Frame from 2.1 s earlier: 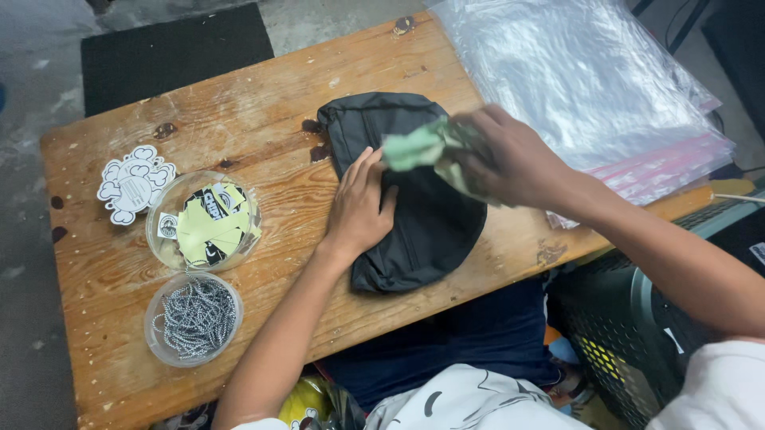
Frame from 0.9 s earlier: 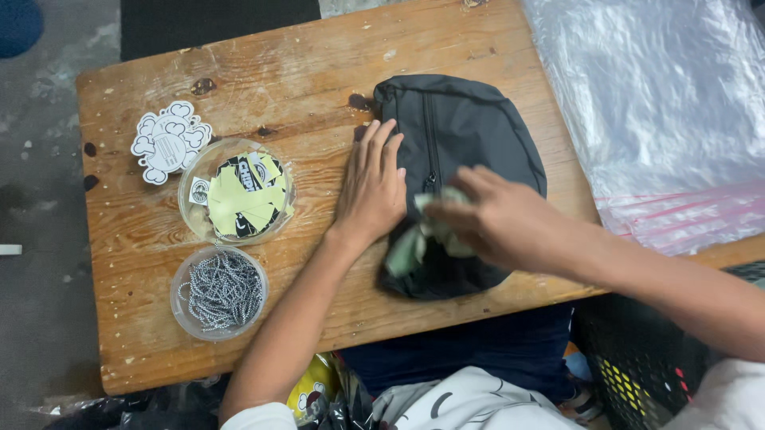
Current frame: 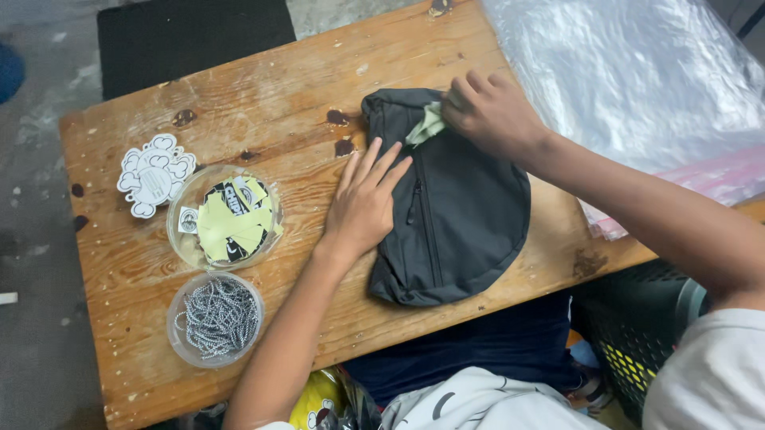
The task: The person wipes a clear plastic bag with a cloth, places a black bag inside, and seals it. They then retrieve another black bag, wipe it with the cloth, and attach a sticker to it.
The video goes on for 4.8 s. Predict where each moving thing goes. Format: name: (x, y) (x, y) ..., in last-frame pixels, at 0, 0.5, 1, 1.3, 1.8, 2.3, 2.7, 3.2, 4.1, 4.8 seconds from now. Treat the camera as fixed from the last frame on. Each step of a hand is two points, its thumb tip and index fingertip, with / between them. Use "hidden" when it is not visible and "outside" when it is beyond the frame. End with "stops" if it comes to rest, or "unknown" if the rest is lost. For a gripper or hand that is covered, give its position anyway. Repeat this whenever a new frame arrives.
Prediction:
black zippered bag: (446, 197) (446, 197) (444, 184) (447, 180) (437, 155) (451, 189) stops
green camouflage cloth: (433, 121) (452, 287) (382, 213) (415, 204) (494, 110) (473, 125) (426, 186) (432, 135) (623, 104) hidden
left hand: (384, 191)/(410, 158) (387, 190)/(411, 156) (344, 155)/(360, 140) (321, 158)/(338, 151) (359, 180)/(358, 152) (420, 213)/(426, 181) (419, 215)/(418, 191) (420, 211)/(422, 181) (429, 219)/(439, 197) (154, 280)/(169, 266)
right hand: (452, 102)/(454, 107) (490, 302)/(481, 285) (385, 243)/(407, 206) (404, 221)/(423, 193) (496, 138)/(493, 145) (486, 145)/(488, 98) (437, 193)/(426, 170) (447, 145)/(449, 129) (637, 122)/(659, 62) (260, 279)/(254, 266)

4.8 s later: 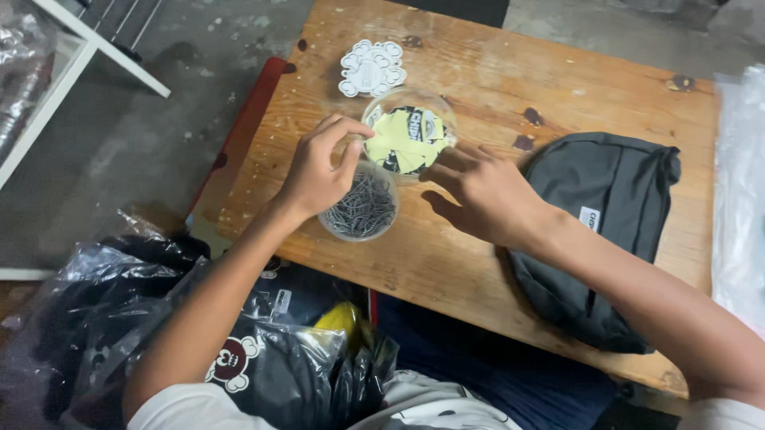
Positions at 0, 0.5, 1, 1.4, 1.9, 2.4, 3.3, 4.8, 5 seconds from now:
crossbones-shaped hang tag: hidden hidden (363, 68) (361, 68) (546, 145) (628, 258) (622, 272) (627, 276) (628, 276)
silver ball chain: hidden (369, 169) hidden hidden hidden (682, 258) (659, 271) (648, 277) (642, 277)
left hand: (356, 141)/(374, 138) (356, 98)/(371, 95) (338, 79)/(328, 70) (321, 50)/(335, 49) (553, 126)/(535, 130) (643, 256)/(654, 251) (640, 268)/(660, 246) (647, 274)/(671, 251) (649, 275)/(672, 253)
right hand: (425, 193)/(428, 180) (379, 157)/(381, 157) (363, 71)/(374, 56) (358, 43)/(371, 55) (595, 158)/(583, 141) (685, 260)/(681, 243) (663, 273)/(656, 266) (653, 278)/(639, 275) (650, 278)/(635, 280)

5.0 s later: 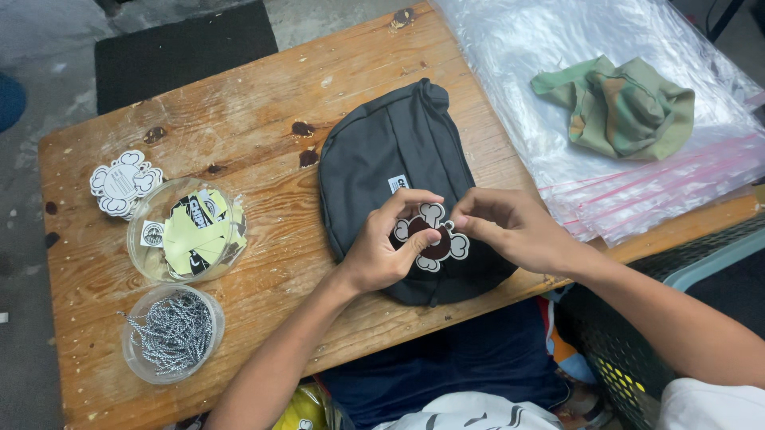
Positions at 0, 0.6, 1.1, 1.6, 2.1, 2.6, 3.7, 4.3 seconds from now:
crossbones-shaped hang tag: (430, 236) (431, 237) (428, 235) (424, 241) (431, 247) (454, 252) (426, 245) (426, 245)
silver ball chain: (451, 223) (451, 225) (447, 222) (462, 223) (469, 232) (478, 244) hidden hidden
left hand: (439, 228)/(442, 195) (440, 231)/(443, 199) (436, 227)/(440, 197) (434, 230)/(444, 205) (430, 242)/(442, 220) (463, 254)/(464, 248) (503, 242)/(502, 228) (497, 224)/(502, 226)
right hand: (455, 221)/(448, 229) (449, 227)/(441, 230) (461, 219)/(443, 213) (476, 208)/(470, 215) (504, 213)/(500, 212) (490, 239)/(484, 237) (501, 235)/(499, 222) (503, 270)/(496, 261)

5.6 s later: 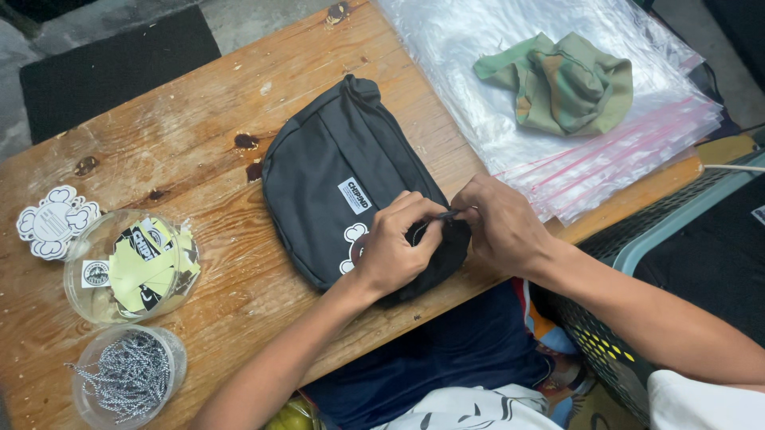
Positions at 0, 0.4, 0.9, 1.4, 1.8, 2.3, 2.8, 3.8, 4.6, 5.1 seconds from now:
crossbones-shaped hang tag: (360, 250) (360, 250) (360, 250) (360, 250) (360, 250) (360, 250) (360, 250) (409, 243) stops
silver ball chain: (438, 221) (436, 219) (427, 231) (424, 240) (422, 248) (424, 245) (425, 241) (446, 227) (442, 225) (437, 226)
left hand: (438, 219)/(450, 221) (441, 220)/(455, 219) (451, 222)/(449, 230) (447, 218)/(453, 227) (384, 192)/(431, 186) (375, 198)/(416, 180) (408, 202)/(418, 191) (429, 216)/(433, 220) (432, 216)/(435, 220) (430, 221)/(429, 225)
right hand: (458, 205)/(453, 205) (452, 204)/(443, 201) (448, 222)/(459, 217) (463, 224)/(471, 229) (432, 238)/(434, 235) (407, 243)/(398, 236) (435, 228)/(428, 223) (465, 204)/(443, 192) (443, 214)/(436, 205) (437, 224)/(431, 220)

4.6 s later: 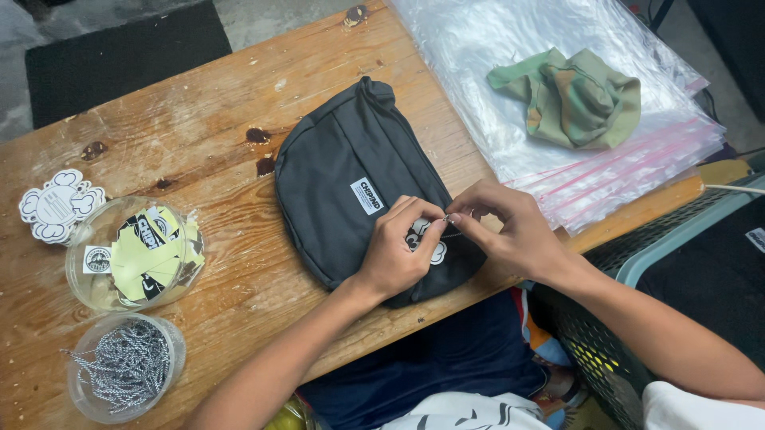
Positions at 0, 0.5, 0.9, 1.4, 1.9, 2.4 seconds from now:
left hand: (442, 218)/(445, 223) (440, 223)/(439, 228) (443, 237)/(443, 232) (437, 221)/(451, 212) stops
right hand: (452, 217)/(446, 208) (447, 226)/(441, 222) (451, 232)/(449, 235) (444, 230)/(458, 227) (448, 236)/(454, 232) (444, 234)/(450, 237)

